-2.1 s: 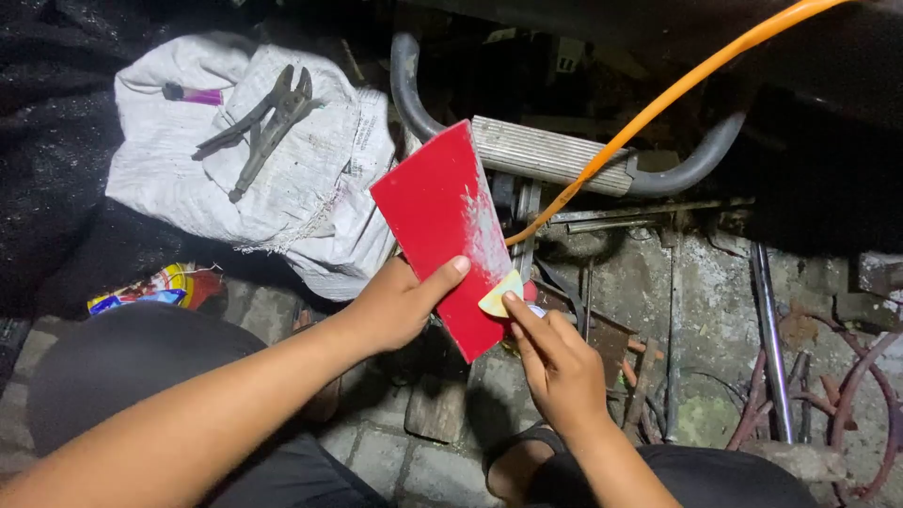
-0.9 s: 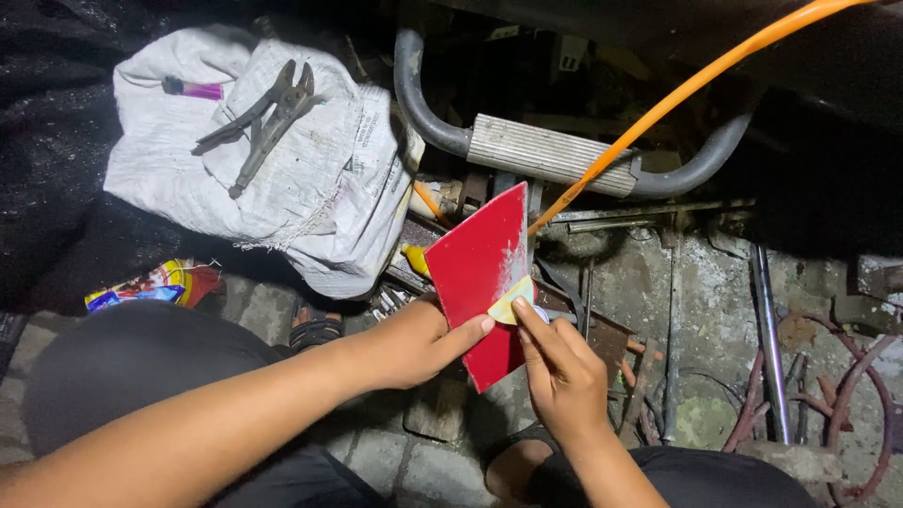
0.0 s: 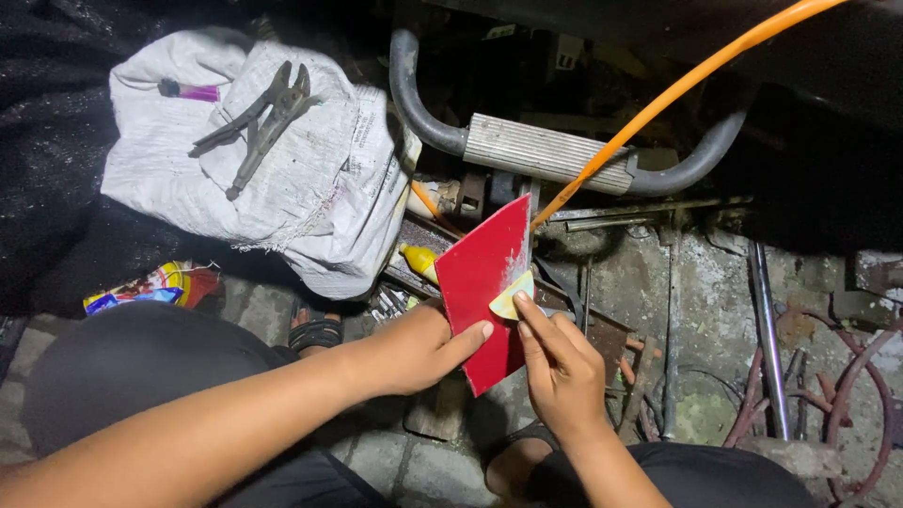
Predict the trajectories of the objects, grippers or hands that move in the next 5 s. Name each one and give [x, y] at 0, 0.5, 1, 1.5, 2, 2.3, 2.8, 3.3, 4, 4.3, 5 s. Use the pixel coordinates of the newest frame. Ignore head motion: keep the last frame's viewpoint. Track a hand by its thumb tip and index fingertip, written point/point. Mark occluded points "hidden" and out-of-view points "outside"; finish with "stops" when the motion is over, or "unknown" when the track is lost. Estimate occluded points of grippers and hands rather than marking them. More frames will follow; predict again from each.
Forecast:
red rectangular spreader board: [487, 289] [500, 360] [481, 280] [486, 324] [482, 347] [481, 340] [474, 336] [456, 252] [456, 253] [454, 246] [528, 307]
small yellow putty knife: [514, 299] [534, 277] [570, 273] [573, 295] [569, 308] [557, 315] [544, 327] [564, 341] [554, 333] [557, 321] [547, 339]
left hand: [487, 331]/[480, 351] [501, 386]/[506, 384] [490, 290]/[498, 278] [495, 322]/[500, 306] [498, 344]/[497, 347] [491, 331]/[500, 333] [485, 321]/[485, 335] [458, 251]/[465, 254] [462, 258]/[473, 252] [463, 262]/[473, 253] [475, 314]/[524, 266]
right hand: [524, 331]/[522, 297] [545, 315]/[544, 279] [581, 310]/[583, 277] [579, 319]/[565, 298] [568, 325]/[559, 312] [556, 332]/[547, 315] [538, 342]/[529, 325] [561, 355]/[551, 343] [558, 347]/[548, 337] [558, 340]/[553, 343] [515, 341]/[515, 382]

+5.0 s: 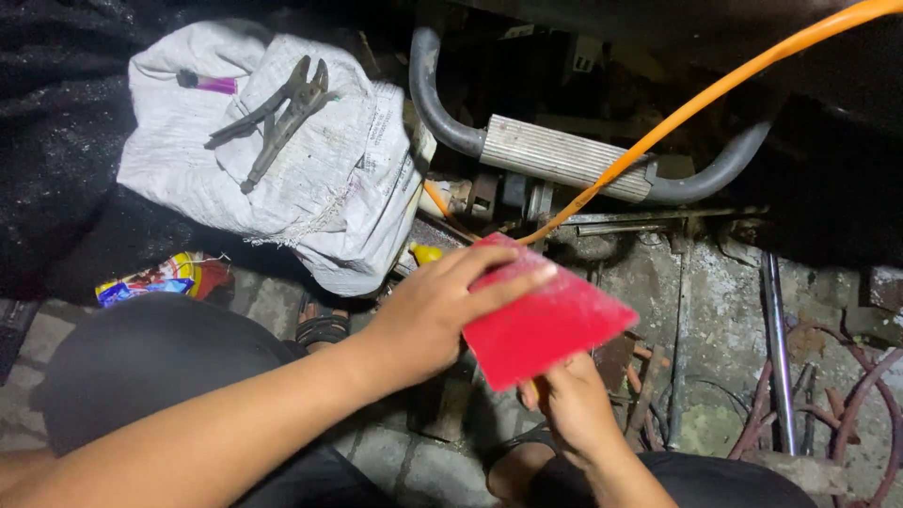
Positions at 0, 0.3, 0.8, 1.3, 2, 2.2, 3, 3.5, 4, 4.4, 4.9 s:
red rectangular spreader board: [543, 313] [538, 316] [493, 264] [472, 233] [498, 257] [488, 303] [539, 303] [498, 253] [536, 315] [502, 283] [531, 274]
small yellow putty knife: [560, 345] [556, 352] [527, 294] [519, 303] [603, 281] [550, 288] [526, 292] [513, 294] [535, 279] [562, 277] [518, 293]
left hand: [488, 318]/[543, 272] [469, 310]/[548, 280] [514, 291]/[524, 293] [503, 278]/[477, 263] [467, 302]/[494, 263] [492, 306]/[495, 304] [469, 322]/[533, 276] [501, 287]/[502, 281] [461, 325]/[527, 286] [495, 305]/[494, 297] [461, 310]/[537, 265]
right hand: [526, 346]/[525, 387] [553, 330]/[550, 364] [531, 333]/[524, 298] [540, 329]/[529, 297] [608, 311]/[607, 288] [554, 315]/[559, 285] [549, 320]/[535, 301] [523, 329]/[518, 298] [550, 314]/[535, 319] [570, 301]/[570, 275] [524, 314]/[513, 317]

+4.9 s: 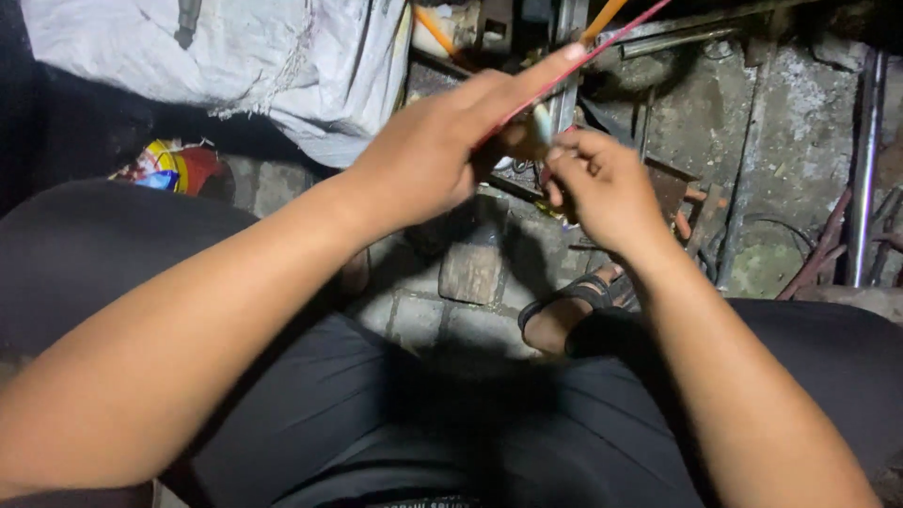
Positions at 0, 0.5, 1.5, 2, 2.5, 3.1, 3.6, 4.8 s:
red rectangular spreader board: [557, 82] [500, 120] [503, 129] [579, 150] [505, 91] [480, 118] [582, 93] [516, 75]
small yellow putty knife: [542, 127] [598, 67] [591, 82] [588, 79] [585, 75] [671, 35] hidden [794, 3]
left hand: [465, 153]/[566, 59] [491, 150]/[506, 119] [495, 158]/[498, 140] [505, 162]/[577, 91] [497, 135]/[495, 136] [409, 160]/[479, 111] [558, 121]/[595, 24] [453, 145]/[507, 58]
right hand: [551, 153]/[536, 160] [617, 123]/[613, 84] [612, 136]/[620, 81] [580, 153]/[569, 124] [600, 137]/[592, 99] [692, 87]/[676, 36] [545, 148]/[540, 175] [759, 70]/[775, 25]

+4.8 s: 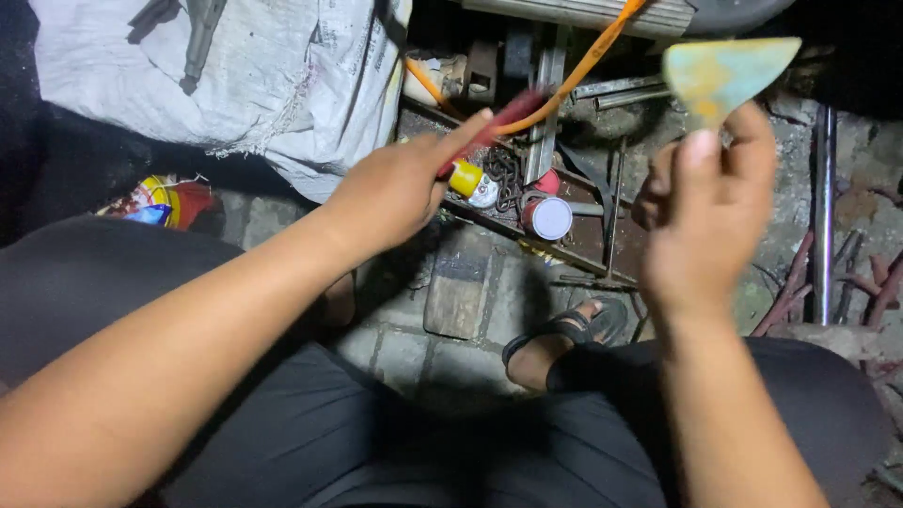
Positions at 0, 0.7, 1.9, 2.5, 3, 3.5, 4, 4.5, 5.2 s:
red rectangular spreader board: [494, 127] [483, 77] outside hidden outside hidden hidden hidden hidden
small yellow putty knife: [722, 82] [523, 171] outside outside outside outside outside hidden hidden
left hand: [436, 186]/[485, 112] [482, 145]/[483, 71] unknown
right hand: [698, 135]/[711, 97] [566, 214]/[535, 171] outside outside outside outside outside outside unknown

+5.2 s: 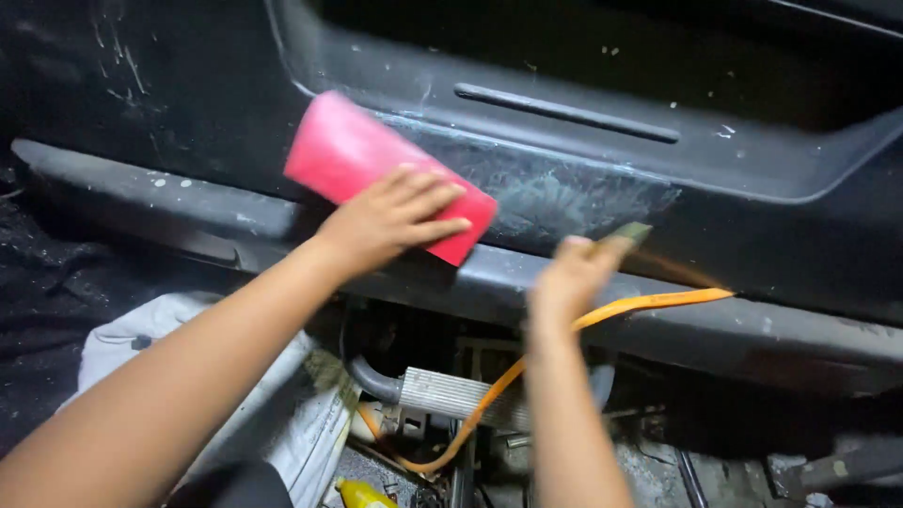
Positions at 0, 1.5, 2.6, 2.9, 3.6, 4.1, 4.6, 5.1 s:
red rectangular spreader board: [388, 176] [450, 206] outside [405, 504] [408, 486] [431, 442] [427, 445] outside
small yellow putty knife: [628, 238] [532, 271] [332, 320] [443, 421] outside [474, 479] [464, 477] [544, 471]
left hand: [417, 224]/[463, 222] [482, 231]/[517, 205] outside outside [405, 457]/[413, 449] [435, 437]/[445, 453] [429, 439]/[434, 457] outside
right hand: [579, 238]/[624, 230] [524, 312]/[532, 280] [378, 421]/[356, 339] [461, 484]/[473, 416] outside outside/[481, 483] outside/[468, 479] [555, 496]/[549, 476]

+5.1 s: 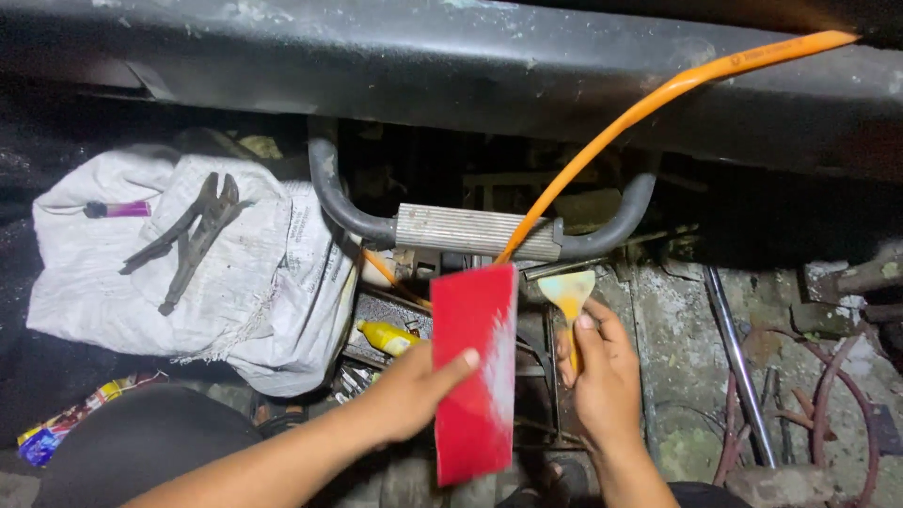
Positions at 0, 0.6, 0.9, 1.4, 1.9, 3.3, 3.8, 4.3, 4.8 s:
red rectangular spreader board: [476, 370] [471, 353] [482, 371] [400, 246] [482, 325] [415, 267] [460, 344] [463, 366] [449, 327]
small yellow putty knife: [567, 295] [513, 326] [567, 298] [503, 330] [529, 324] [503, 333] [502, 332] [559, 305] [518, 312]
left hand: [474, 355]/[469, 388] [469, 352]/[478, 364] [484, 366]/[480, 381] [405, 269]/[403, 306] [441, 359]/[483, 304] [409, 274]/[429, 288] [459, 344]/[469, 361] [463, 350]/[472, 348] [451, 322]/[458, 318]
right hand: [581, 318]/[573, 300] [528, 342]/[518, 354] [580, 326]/[572, 294] [525, 354]/[516, 327] [545, 348]/[537, 321] [524, 356]/[514, 347] [522, 350]/[516, 345] [570, 335]/[570, 319] [528, 353]/[527, 322]

